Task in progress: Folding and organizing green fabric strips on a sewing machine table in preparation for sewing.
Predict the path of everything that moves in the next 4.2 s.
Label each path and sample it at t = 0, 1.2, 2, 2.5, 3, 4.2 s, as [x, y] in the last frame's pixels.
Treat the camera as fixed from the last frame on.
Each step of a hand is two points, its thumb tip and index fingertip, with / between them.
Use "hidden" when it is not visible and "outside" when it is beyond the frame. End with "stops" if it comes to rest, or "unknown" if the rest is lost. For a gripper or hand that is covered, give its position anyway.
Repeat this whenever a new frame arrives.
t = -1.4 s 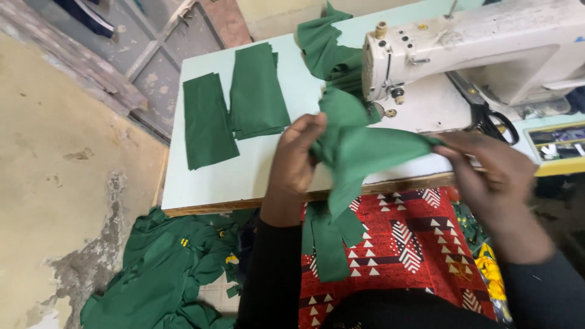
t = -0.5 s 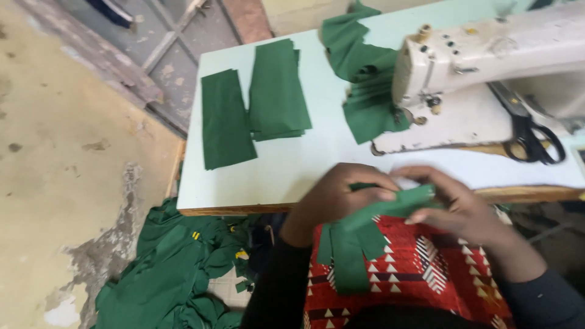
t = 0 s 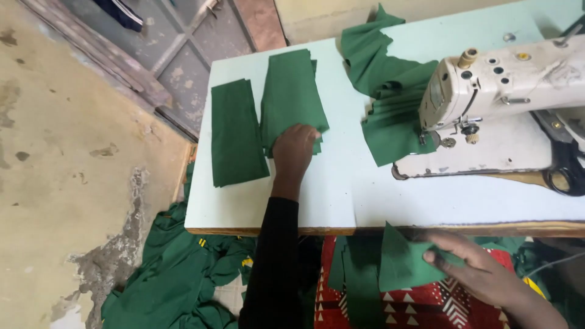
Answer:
green fabric strip: [404, 260] [486, 289] outside [431, 198] outside [420, 252]
left hand: [313, 134]/[315, 140] [501, 211]/[493, 206] outside outside unknown
right hand: [426, 253]/[418, 239] [561, 302]/[578, 225] outside [451, 251]/[433, 232] [476, 272]/[472, 214] [419, 285]/[406, 274]

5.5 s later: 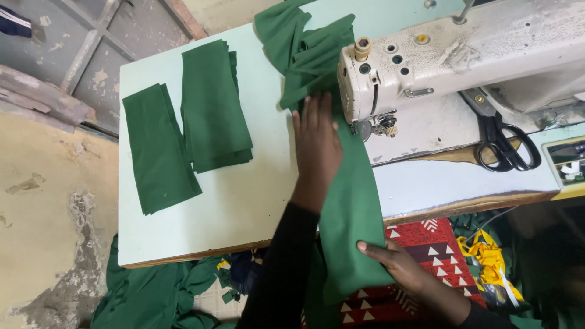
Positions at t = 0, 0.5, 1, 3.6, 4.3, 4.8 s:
green fabric strip: [347, 178] [337, 155] [325, 100] hidden [311, 80] [311, 80]
green fabric strip: hidden hidden hidden [382, 297] outside outside
left hand: [331, 126]/[330, 100] [369, 209]/[367, 184] [353, 149]/[352, 126] [382, 254]/[385, 243] outside/[394, 313] outside/[325, 259]
right hand: [361, 244]/[357, 238] [372, 232]/[365, 265] [366, 190]/[363, 171] [369, 270]/[357, 267] [396, 301]/[400, 298] [418, 284]/[414, 261]

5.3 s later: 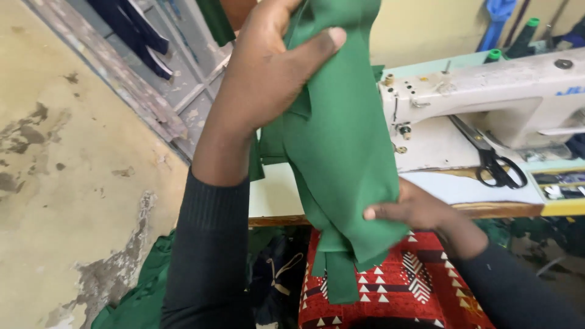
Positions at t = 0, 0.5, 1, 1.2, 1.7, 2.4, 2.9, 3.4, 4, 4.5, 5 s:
green fabric strip: [343, 137] [354, 158] [374, 227] [378, 231] [374, 202] [377, 185] [373, 164] [369, 139] [361, 117] stops
green fabric strip: hidden hidden hidden hidden hidden hidden hidden hidden [288, 122] [286, 125] [388, 242]
left hand: [340, 33]/outside [350, 87]/[335, 86] [381, 162]/[381, 156] [396, 176]/[388, 158] [393, 170]/[387, 149] [380, 161]/[377, 144] [373, 129]/[371, 115] [367, 105]/[365, 92] [290, 151]/[295, 140] [279, 143]/[284, 147] [388, 218]/[387, 213]
right hand: [367, 215]/[353, 191] [366, 239]/[359, 228] [385, 274]/[382, 280] [380, 270]/[380, 274] [377, 228]/[368, 239] [382, 222]/[372, 232] [384, 223]/[393, 235] [382, 178]/[378, 192] [396, 189]/[391, 195] [404, 215]/[395, 221] [392, 222]/[394, 221]

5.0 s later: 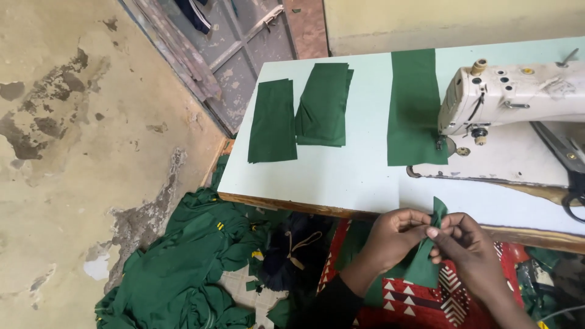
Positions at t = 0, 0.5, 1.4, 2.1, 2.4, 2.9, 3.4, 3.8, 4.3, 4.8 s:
green fabric strip: [425, 256] [438, 268] [539, 274] [495, 215] [476, 208] [422, 232] [426, 236] [424, 213] [429, 190] [423, 173]
left hand: [430, 228]/[429, 222] [433, 230]/[426, 212] [441, 281]/[436, 229] [557, 119]/[544, 103] [511, 115]/[541, 91] [435, 148]/[447, 132] [445, 183]/[447, 160] [444, 166]/[448, 145] [437, 176]/[436, 154] [421, 129]/[424, 101]
right hand: [434, 234]/[437, 232] [485, 258]/[475, 242] outside [467, 227]/[447, 205] [440, 245]/[437, 230] [417, 281]/[405, 265] [409, 276]/[401, 275] [411, 252]/[402, 251] [423, 226]/[412, 227] [421, 235]/[407, 239]

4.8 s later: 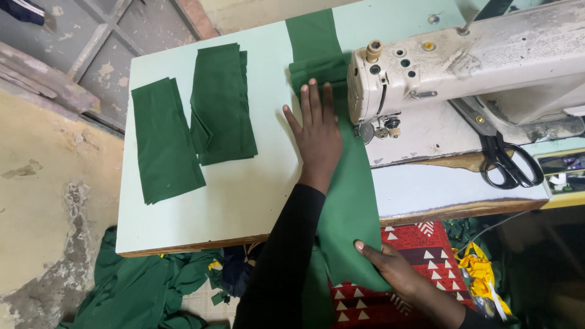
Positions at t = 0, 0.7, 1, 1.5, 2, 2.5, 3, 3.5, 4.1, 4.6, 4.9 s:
green fabric strip: [346, 174] [324, 120] [317, 97] [313, 73] stops
green fabric strip: hidden [218, 107] [218, 107] [218, 107] [215, 106] [316, 216] [355, 254] [386, 280] [368, 260] outside outside
green fabric strip: hidden hidden hidden hidden hidden [223, 242] outside stops
left hand: [334, 118]/[328, 88] [348, 154]/[345, 132] [343, 119]/[332, 94] [270, 95]/[273, 82] [221, 135]/[222, 139] [313, 213]/[312, 208] [359, 249]/[349, 247] [339, 266]/[338, 259] [357, 279]/[355, 237] unknown
right hand: [358, 243]/[346, 245] [365, 218]/[362, 217] [350, 191]/[350, 166] [353, 183]/[351, 162] [360, 190]/[354, 170] [346, 228]/[334, 218] [351, 264]/[363, 266] [432, 276]/[442, 285] [496, 261]/[486, 248] [573, 281]/[533, 254] outside/[520, 285]

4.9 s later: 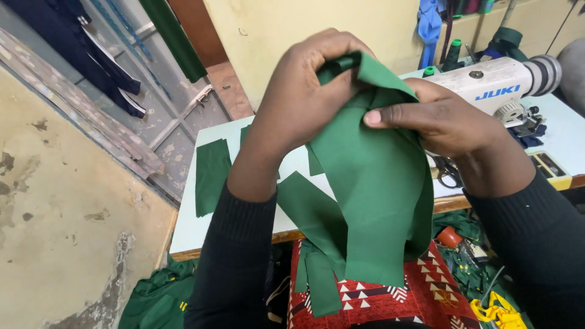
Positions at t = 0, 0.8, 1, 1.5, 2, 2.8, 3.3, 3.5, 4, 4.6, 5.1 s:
green fabric strip: [375, 174] [360, 213] [360, 218] [365, 229] [351, 224] [338, 196] [339, 183] [338, 180] [335, 170] [332, 151] [323, 145]
green fabric strip: [311, 208] [311, 208] [311, 208] [311, 208] [311, 208] [282, 145] [287, 166] [287, 166] [287, 166] [287, 166] [291, 173]
left hand: [379, 79]/[371, 71] [350, 150]/[348, 128] [357, 153]/[349, 147] [358, 179]/[361, 164] [350, 182]/[347, 167] [318, 191]/[314, 177] [357, 207]/[357, 198] [361, 209]/[355, 199] [349, 205]/[354, 201] [347, 182]/[345, 168] [341, 231]/[323, 202]
right hand: [369, 122]/[364, 121] [379, 254]/[376, 239] [377, 259]/[374, 252] [378, 271]/[375, 271] [358, 260]/[353, 264] [350, 232]/[342, 241] [359, 245]/[352, 254] [360, 244]/[352, 250] [356, 228]/[346, 249] [351, 230]/[340, 247] [350, 234]/[343, 217]

